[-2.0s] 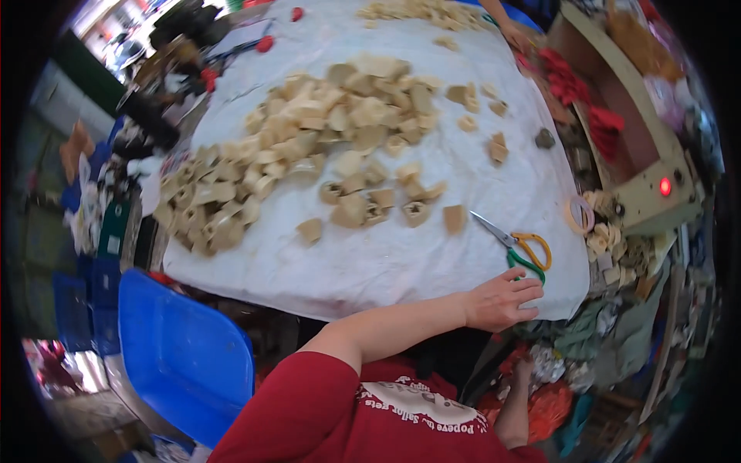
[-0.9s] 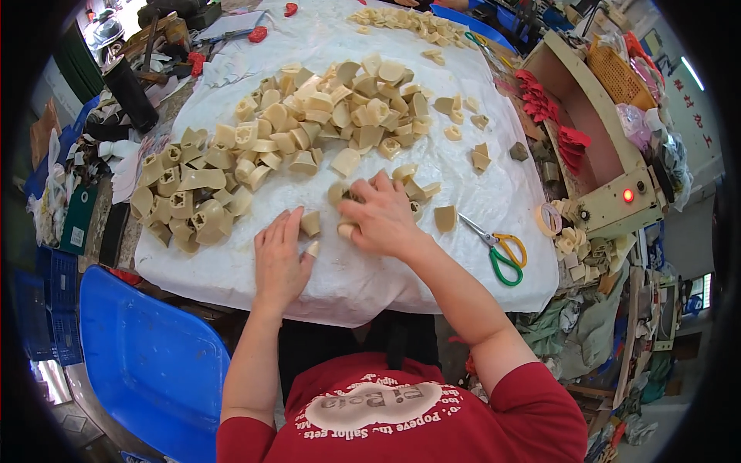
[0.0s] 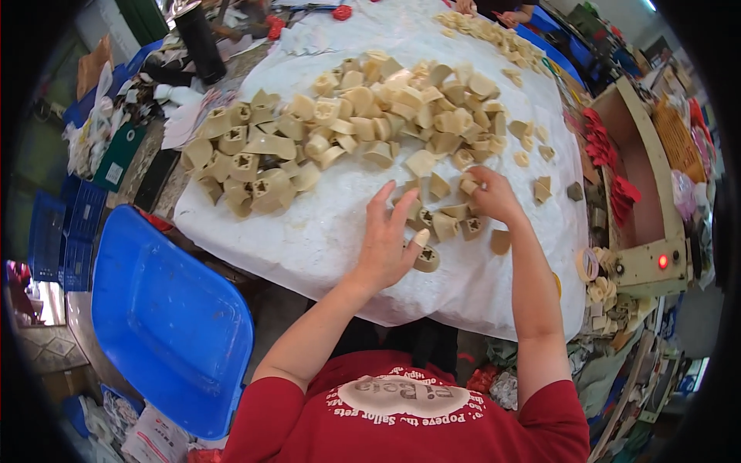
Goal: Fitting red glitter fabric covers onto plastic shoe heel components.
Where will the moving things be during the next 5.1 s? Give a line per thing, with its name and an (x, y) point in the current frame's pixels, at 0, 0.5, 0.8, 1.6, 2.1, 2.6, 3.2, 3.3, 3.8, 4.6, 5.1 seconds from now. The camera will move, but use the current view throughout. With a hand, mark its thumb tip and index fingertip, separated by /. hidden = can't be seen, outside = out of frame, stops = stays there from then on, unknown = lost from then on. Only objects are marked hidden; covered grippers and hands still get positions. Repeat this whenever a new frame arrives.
bunch of beige plastic heels: (245, 156) (245, 156) (253, 154) (252, 157) (254, 160) (275, 175) (393, 180) (397, 180) (412, 187) (396, 188) (404, 203)
left hand: (414, 234)/(411, 190) (215, 183)/(186, 166) (214, 161)/(190, 148) (213, 166)/(193, 148) (218, 167)/(196, 149) (256, 180)/(221, 162) (415, 228)/(411, 186) (424, 225)/(429, 188) (449, 224)/(476, 188) (418, 261)/(444, 228) (398, 244)/(413, 206)
right hand: (474, 187)/(470, 171) (468, 144)/(479, 121) (320, 196)/(314, 168) (405, 124)/(404, 103) (344, 116)/(349, 70) (248, 168)/(249, 124) (407, 199)/(420, 158) (419, 199)/(436, 163) (464, 231)/(495, 198) (485, 244)/(499, 227) (464, 217)/(486, 188)

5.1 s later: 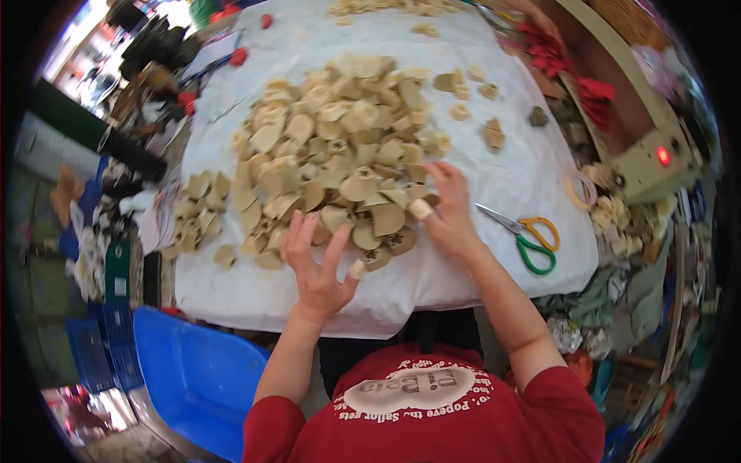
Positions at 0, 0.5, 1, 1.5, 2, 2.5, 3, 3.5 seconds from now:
stack of red glitter fabric covers: (596, 101) (596, 101) (596, 101) (596, 101) (588, 99) (597, 86) (605, 73) (498, 200)
bunch of beige plastic heels: (361, 208) (347, 215) (335, 208) (348, 210) stops
left hand: (352, 260)/(341, 224) (237, 235)/(218, 217) (309, 247)/(272, 222) (456, 295)/(459, 278) (439, 277)/(430, 264) (438, 286)/(449, 273) (458, 277)/(468, 246) (464, 234)/(426, 183)
right hand: (410, 206)/(422, 165) (408, 224)/(414, 188) (387, 234)/(387, 194) (566, 107)/(573, 92) (579, 89)/(585, 92) (605, 73)/(606, 68) (622, 75)/(620, 69) (534, 181)/(522, 179)

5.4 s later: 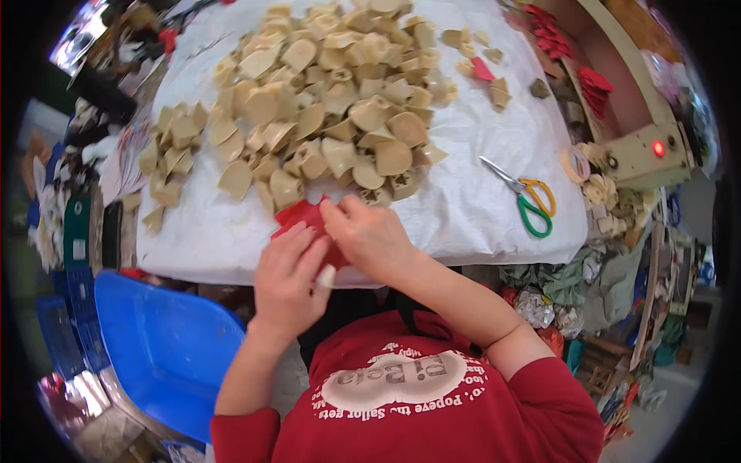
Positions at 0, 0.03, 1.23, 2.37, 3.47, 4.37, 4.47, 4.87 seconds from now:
stack of red glitter fabric covers: (308, 225) (302, 223) (307, 242) stops
red glitter fabric cover: (482, 71) (482, 71) (357, 219) (358, 228) (355, 242) (371, 236) (371, 236) (405, 236)
beige plastic heel: hidden hidden hidden (464, 220) (411, 259) (403, 245) (402, 244) (411, 240)
left hand: (315, 265)/(310, 231) (329, 272)/(327, 238) (399, 253)/(390, 226) (344, 237)/(360, 211) (366, 256)/(391, 226) (371, 257)/(376, 230) (376, 257)/(381, 229) (393, 254)/(395, 220)
right hand: (337, 226)/(332, 206) (337, 226)/(331, 206) (391, 247)/(374, 216) (450, 230)/(469, 190) (405, 260)/(426, 239) (422, 249)/(413, 238) (421, 249)/(415, 241) (425, 244)/(420, 234)

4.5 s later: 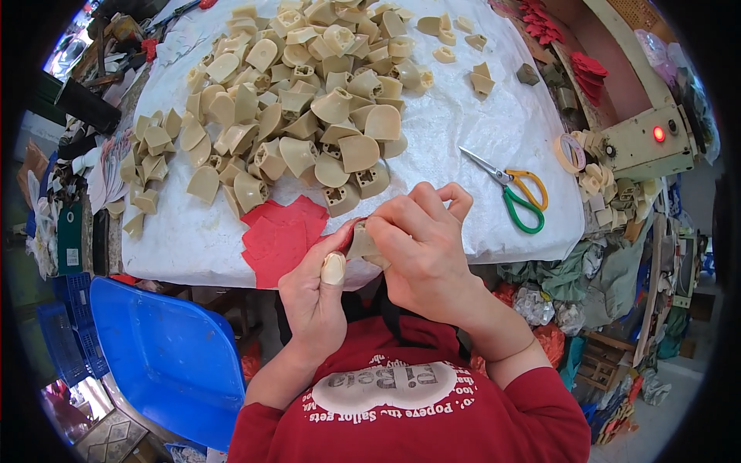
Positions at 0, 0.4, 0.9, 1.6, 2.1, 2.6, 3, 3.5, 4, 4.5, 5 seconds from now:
red glitter fabric cover: (350, 234) (390, 233) (367, 241) (349, 251) (355, 249) (370, 235) (377, 252) (359, 260) (389, 279) (379, 212) (367, 238)
beige plastic heel: (366, 243) (380, 238) (385, 239) (356, 262) (352, 245) (354, 234) (388, 252) (374, 265) (394, 279) (382, 225) (370, 246)
left hand: (336, 258)/(344, 227) (358, 254)/(358, 218) (369, 284)/(358, 232) (371, 275)/(362, 226) (363, 256)/(351, 220) (337, 243)/(349, 217) (361, 275)/(356, 204) (357, 262)/(366, 239) (405, 293)/(371, 209) (378, 249)/(342, 192) (358, 254)/(365, 222)
right hand: (390, 248)/(379, 240) (396, 243)/(387, 232) (398, 244)/(385, 232) (382, 243)/(373, 233) (378, 258)/(371, 243) (356, 270)/(345, 240) (383, 276)/(368, 243) (373, 278)/(353, 256) (370, 259)/(373, 262) (374, 246)/(365, 201) (380, 249)/(367, 213)

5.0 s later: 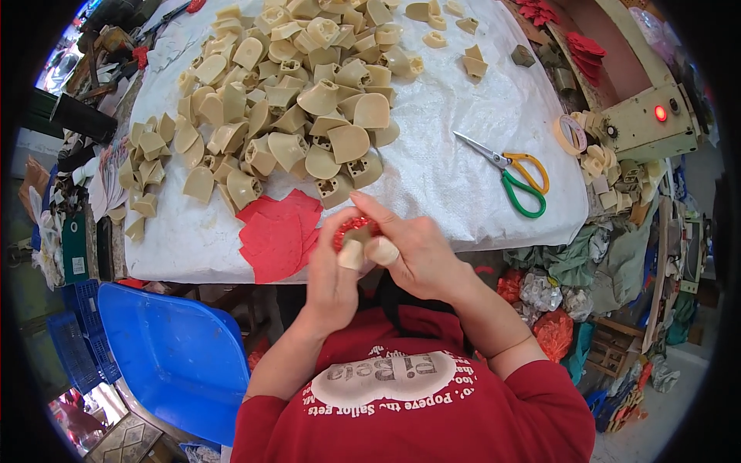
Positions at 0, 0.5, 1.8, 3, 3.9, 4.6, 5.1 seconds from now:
red glitter fabric cover: (353, 227) (364, 253) (222, 333) (186, 368) stops
beige plastic heel: (357, 235) (372, 257) (222, 333) (186, 368) stops
red glitter fabric cover: hidden hidden hidden (333, 167) (315, 220) (334, 231) (355, 218)
beige plastic heel: (364, 170) (364, 170) (364, 170) (398, 162) (358, 244) (361, 238) (367, 229)
left hand: (351, 244)/(358, 212) (372, 261)/(381, 229) (201, 325)/(191, 321) (293, 170)/(328, 149) (306, 230)/(346, 198) (325, 245)/(345, 204) (345, 232)/(351, 203)
right hand: (374, 238)/(360, 202) (373, 241)/(354, 241) (288, 247)/(268, 238) (404, 170)/(405, 151) (358, 246)/(370, 214) (380, 234)/(369, 219) (384, 236)/(378, 229)

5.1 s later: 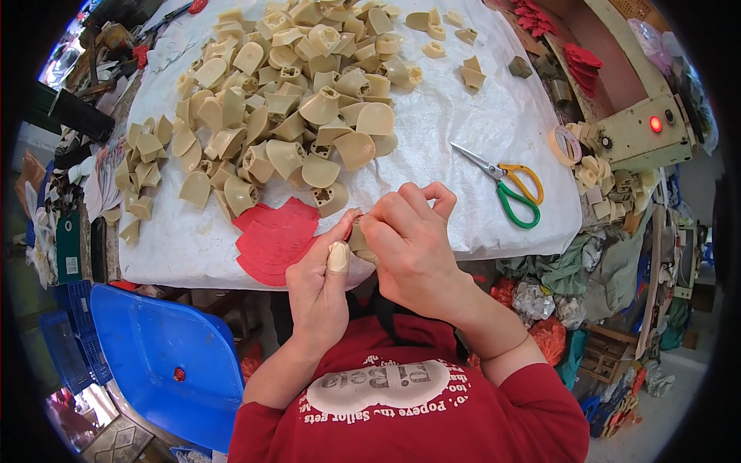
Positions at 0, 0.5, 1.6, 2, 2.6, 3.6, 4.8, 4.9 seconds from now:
red glitter fabric cover: (351, 228) (385, 236) (332, 257) (338, 237) (348, 259) (366, 275) (369, 217) (358, 229)
beige plastic heel: (362, 240) (373, 242) (344, 252) (331, 237) (359, 257) (379, 276) (377, 227) (367, 240)
left hand: (341, 242)/(347, 213) (349, 256)/(356, 222) (360, 266)/(346, 218) (341, 247)/(337, 208) (343, 282)/(341, 205) (394, 294)/(368, 209) (374, 258)/(344, 199) (360, 257)/(349, 207)
right hand: (379, 247)/(373, 240) (380, 247)/(374, 232) (374, 248)/(360, 241) (365, 263)/(348, 229) (373, 272)/(358, 225) (369, 233)/(359, 246) (376, 233)/(370, 193) (375, 243)/(363, 201)

